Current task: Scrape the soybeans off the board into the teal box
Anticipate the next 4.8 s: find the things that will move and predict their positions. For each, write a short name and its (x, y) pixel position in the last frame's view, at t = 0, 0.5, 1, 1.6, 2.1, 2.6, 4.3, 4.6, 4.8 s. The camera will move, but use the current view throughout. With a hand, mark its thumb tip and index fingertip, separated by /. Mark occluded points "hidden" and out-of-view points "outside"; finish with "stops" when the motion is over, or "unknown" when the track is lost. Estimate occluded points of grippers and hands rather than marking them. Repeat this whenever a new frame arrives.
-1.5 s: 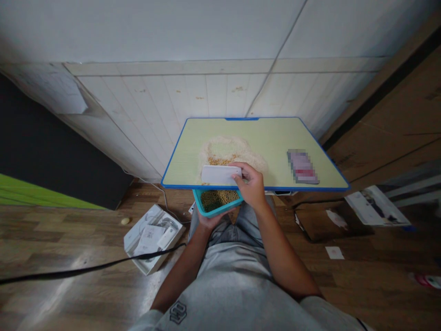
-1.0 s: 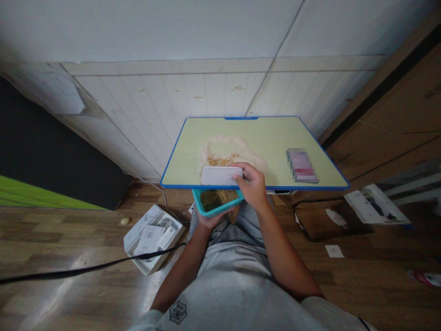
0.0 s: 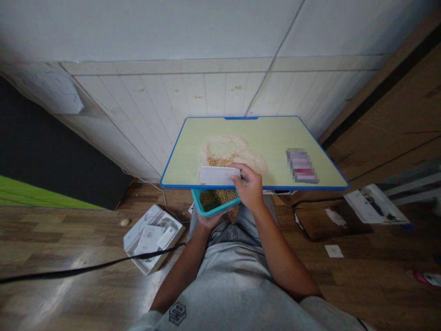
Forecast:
white rectangular scraper card: (220, 176) (218, 177) (235, 165) (243, 169) (243, 169) (239, 172) (258, 167) stops
teal plastic box: (217, 200) (217, 200) (219, 200) (223, 200) (223, 200) (223, 201) (212, 213) (224, 210) (219, 203)
left hand: (204, 189)/(216, 184) (204, 190)/(216, 184) (203, 189)/(217, 184) (207, 188)/(220, 184) (206, 189)/(220, 184) (205, 189)/(219, 183) (196, 208)/(207, 200) (209, 204)/(220, 196) (206, 201)/(217, 192)
right hand: (230, 177)/(224, 169) (227, 177)/(222, 170) (243, 169)/(243, 159) (251, 173)/(249, 160) (252, 173)/(249, 161) (249, 175)/(245, 163) (266, 171)/(267, 158) stops

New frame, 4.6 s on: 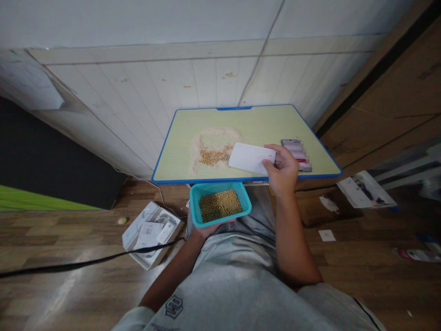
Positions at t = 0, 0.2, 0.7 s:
teal plastic box: (220, 203) (214, 197) (213, 190)
left hand: (204, 198)/(216, 190) (201, 196)/(212, 186) (194, 184)/(209, 177)

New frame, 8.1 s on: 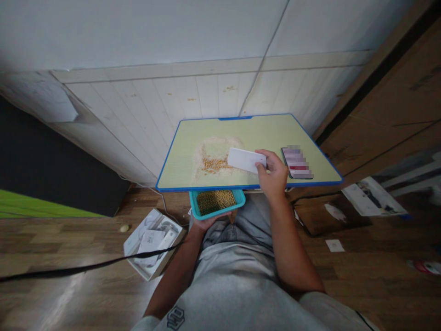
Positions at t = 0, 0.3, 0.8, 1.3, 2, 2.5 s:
right hand: (255, 165)/(253, 154) (255, 165)/(253, 154) (255, 166)/(253, 156) (254, 167)/(253, 155) (256, 167)/(256, 158) (261, 168)/(260, 158)

